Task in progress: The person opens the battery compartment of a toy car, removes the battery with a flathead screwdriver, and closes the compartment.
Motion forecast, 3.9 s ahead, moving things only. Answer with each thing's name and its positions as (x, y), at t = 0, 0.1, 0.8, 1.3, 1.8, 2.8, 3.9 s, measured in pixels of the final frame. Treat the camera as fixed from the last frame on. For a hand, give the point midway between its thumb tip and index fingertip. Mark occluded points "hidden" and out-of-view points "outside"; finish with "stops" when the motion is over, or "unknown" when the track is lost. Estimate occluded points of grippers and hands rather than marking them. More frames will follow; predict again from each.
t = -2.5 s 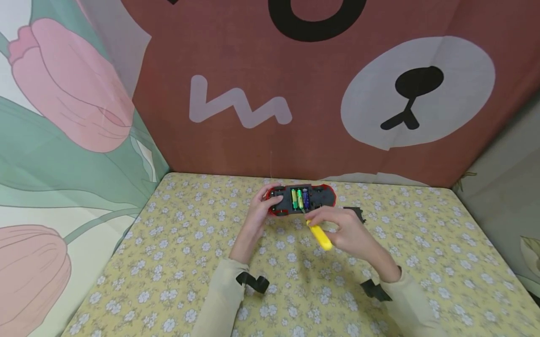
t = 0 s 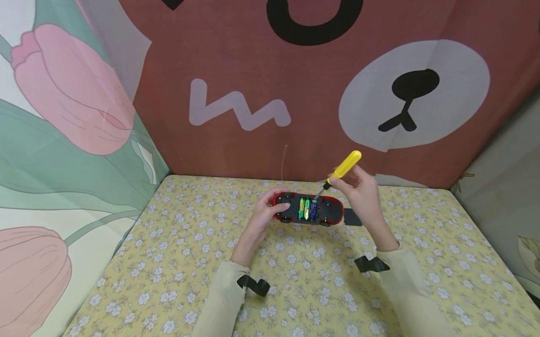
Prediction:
yellow-handled screwdriver: (338, 174) (339, 173) (365, 171) (375, 178) (383, 187) (392, 204) (392, 216)
right hand: (334, 174) (335, 174) (362, 165) (377, 170) (386, 180) (395, 197) (396, 211)

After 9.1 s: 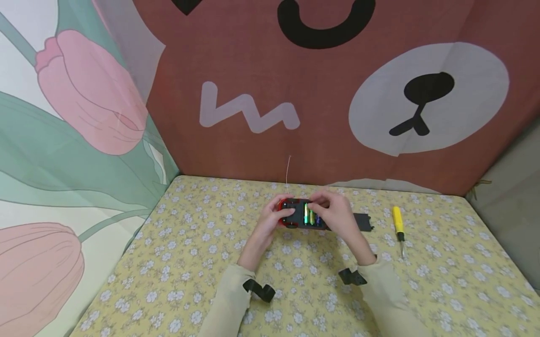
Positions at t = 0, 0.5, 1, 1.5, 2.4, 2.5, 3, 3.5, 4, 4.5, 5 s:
red toy car: (312, 214) (311, 214) (311, 214) (311, 214) (311, 214) (311, 213) (311, 214) (312, 214) (310, 212) (305, 211) (303, 209)
green and gold battery: (306, 214) (306, 215) (306, 215) (306, 215) (306, 214) (306, 214) (305, 211) (309, 205) (323, 199) (329, 197) (334, 195)
green and gold battery: (311, 216) (311, 220) (311, 220) (311, 218) (310, 217) (309, 219) (310, 219) (312, 217) (309, 213) (304, 211) (302, 209)
left hand: (296, 203) (296, 202) (295, 202) (297, 203) (296, 202) (295, 202) (295, 202) (296, 203) (293, 202) (288, 200) (285, 199)
right hand: (311, 204) (307, 207) (307, 206) (311, 206) (311, 205) (309, 206) (305, 206) (310, 200) (325, 190) (334, 186) (339, 185)

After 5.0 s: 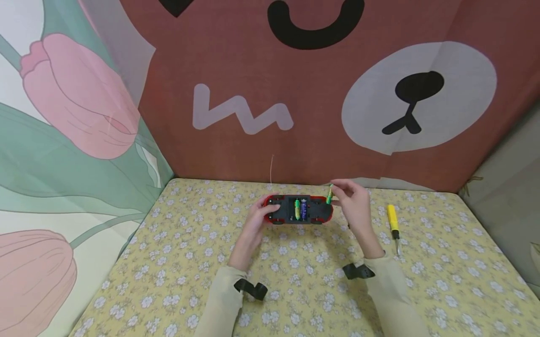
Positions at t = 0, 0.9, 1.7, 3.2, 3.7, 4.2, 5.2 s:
green and gold battery: (329, 195) (334, 197) (331, 208) (331, 217) (330, 219) stops
right hand: (334, 184) (338, 187) (333, 199) (333, 208) (332, 211) (332, 215) (339, 193)

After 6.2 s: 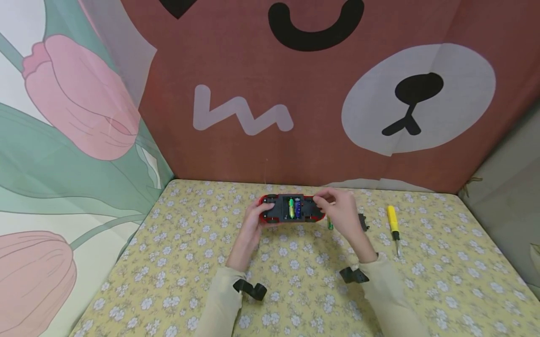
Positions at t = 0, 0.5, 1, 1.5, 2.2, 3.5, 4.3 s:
right hand: (316, 199) (305, 205) (296, 211) (294, 213) (293, 212) (292, 210) (288, 214)

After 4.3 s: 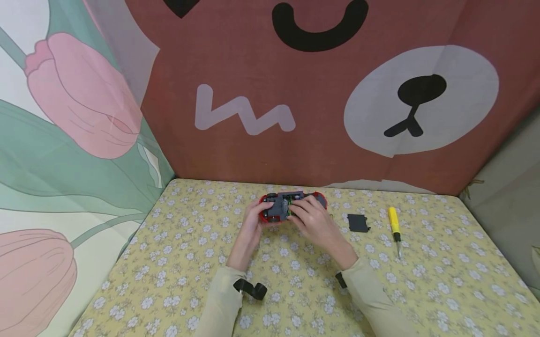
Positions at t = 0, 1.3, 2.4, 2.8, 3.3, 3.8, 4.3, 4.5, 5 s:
green and gold battery: (290, 207) (297, 206) (324, 191) (330, 189) (335, 189) (338, 189) (341, 189) stops
right hand: (290, 215) (297, 205) (328, 184) (333, 183) (339, 181) (343, 181) (347, 181) stops

